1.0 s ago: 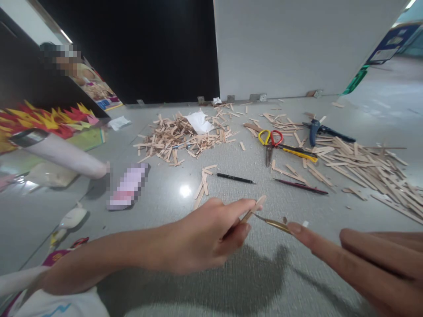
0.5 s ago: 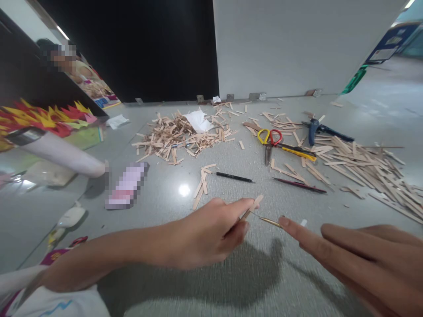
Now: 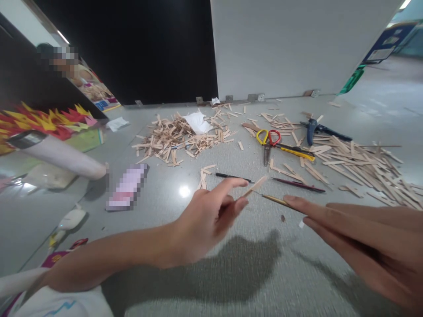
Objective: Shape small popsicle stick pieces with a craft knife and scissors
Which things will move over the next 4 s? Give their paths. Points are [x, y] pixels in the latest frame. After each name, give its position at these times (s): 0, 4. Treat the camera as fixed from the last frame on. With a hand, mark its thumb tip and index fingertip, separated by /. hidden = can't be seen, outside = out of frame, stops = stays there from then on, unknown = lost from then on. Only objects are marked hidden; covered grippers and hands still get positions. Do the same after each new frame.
left hand: [247, 203]/[249, 195] [241, 196]/[235, 217]

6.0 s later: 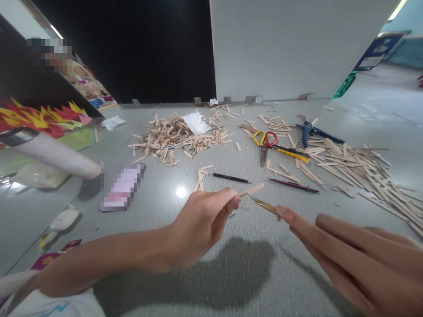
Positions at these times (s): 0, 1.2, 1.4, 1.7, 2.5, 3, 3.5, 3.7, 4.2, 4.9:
short popsicle stick piece: [252, 191] [243, 191] [242, 191] [242, 193] [245, 198] [247, 197] [249, 201] [248, 199] [245, 196] [244, 197]
gold craft knife: hidden [275, 218] [264, 212] [263, 206] [265, 208] [262, 208] [259, 208] [263, 211] [255, 213] [265, 207]
left hand: [234, 197]/[233, 215] [245, 198]/[250, 195] [246, 203]/[247, 201] [245, 207]/[246, 202] [243, 211]/[249, 208] [242, 210]/[252, 203] [243, 212]/[255, 201] [243, 211]/[254, 206] [244, 209]/[248, 207] [244, 204]/[253, 196]

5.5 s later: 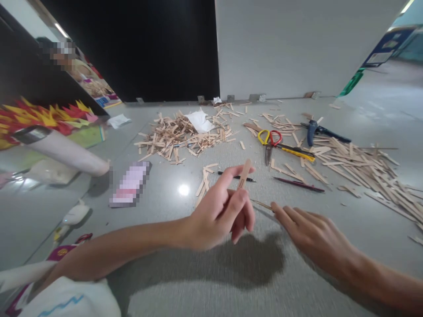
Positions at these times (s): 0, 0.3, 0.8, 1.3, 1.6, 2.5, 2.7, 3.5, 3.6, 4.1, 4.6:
short popsicle stick piece: [244, 175] [248, 182] [257, 183] [252, 189] [263, 195] [243, 187] [243, 187] [264, 189] [269, 196] [267, 205] [264, 205]
gold craft knife: [268, 207] [266, 210] [268, 211] [268, 211] [269, 212] [266, 209] [266, 209] [335, 209] [325, 212] [304, 226] [293, 224]
left hand: [253, 190]/[256, 177] [255, 201]/[257, 180] [251, 201]/[266, 178] [254, 204]/[258, 209] [246, 193]/[263, 211] [254, 206]/[251, 193] [253, 206]/[250, 192] [244, 197]/[261, 190] [247, 201]/[262, 196] [255, 214]/[263, 221] [249, 216]/[261, 210]
right hand: [299, 218]/[271, 208] [277, 216]/[266, 210] [275, 216]/[266, 210] [274, 216]/[266, 210] [275, 216]/[266, 210] [276, 216]/[268, 209] [275, 216]/[267, 208] [337, 212]/[316, 201] [337, 218]/[314, 202] [339, 249]/[306, 219] [327, 249]/[300, 218]

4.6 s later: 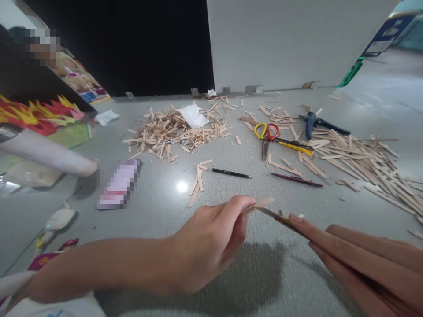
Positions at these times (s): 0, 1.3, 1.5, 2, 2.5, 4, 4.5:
short popsicle stick piece: [259, 204] [254, 199] [256, 201] [250, 200] [251, 196] [245, 181] [246, 179]
gold craft knife: [291, 225] [291, 214] [287, 207] [285, 204] [267, 210] [266, 199] [270, 202]
left hand: [243, 218]/[256, 211] [243, 209]/[256, 203] [243, 208]/[255, 206] [246, 207]/[255, 205] [242, 202]/[249, 200] [245, 186]/[246, 187] [255, 192]/[250, 210]
right hand: [328, 252]/[299, 220] [291, 221]/[267, 208] [290, 212]/[269, 205] [289, 205]/[269, 202] [292, 228]/[263, 207] [267, 203]/[249, 194] [269, 205]/[253, 193]

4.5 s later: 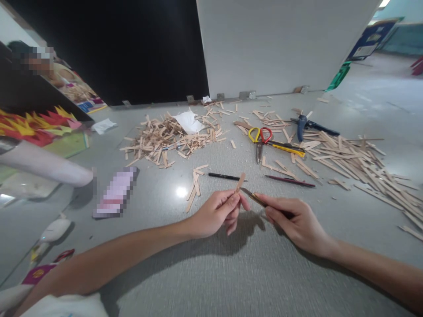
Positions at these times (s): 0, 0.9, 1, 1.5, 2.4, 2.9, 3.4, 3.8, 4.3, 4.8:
short popsicle stick piece: [240, 182] [241, 193] [237, 189] [237, 189] [235, 187] [236, 188] [239, 187] [238, 187] [235, 186] [234, 186]
gold craft knife: [264, 203] [272, 197] [272, 196] [265, 197] [263, 198] stops
left hand: [248, 194]/[245, 212] [245, 193]/[230, 214] [244, 192]/[225, 210] [240, 198]/[224, 209] [245, 200]/[225, 208] [242, 203]/[240, 209] [242, 193]/[241, 209] [245, 197]/[240, 204] [244, 196]/[239, 204] [243, 199]/[243, 203]
right hand: [263, 207]/[248, 196] [276, 202]/[264, 185] [275, 199]/[262, 183] [268, 201]/[253, 188] [267, 201]/[251, 188] stops

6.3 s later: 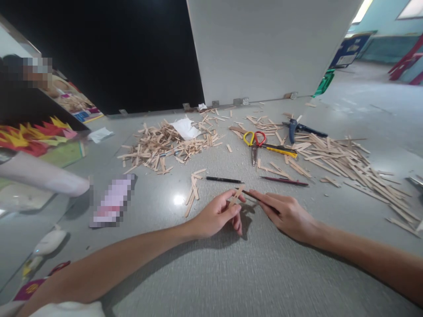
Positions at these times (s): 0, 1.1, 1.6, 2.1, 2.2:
short popsicle stick piece: [237, 195] [241, 196] [244, 197] [246, 201] [246, 202]
left hand: [247, 204]/[243, 205] [237, 197]/[236, 212] [239, 197]/[235, 214] [239, 201]/[236, 218] [238, 201]/[236, 219]
right hand: [261, 202]/[246, 191] [272, 204]/[254, 195] [271, 204]/[255, 197] [270, 206]/[257, 200] [270, 207]/[258, 201]

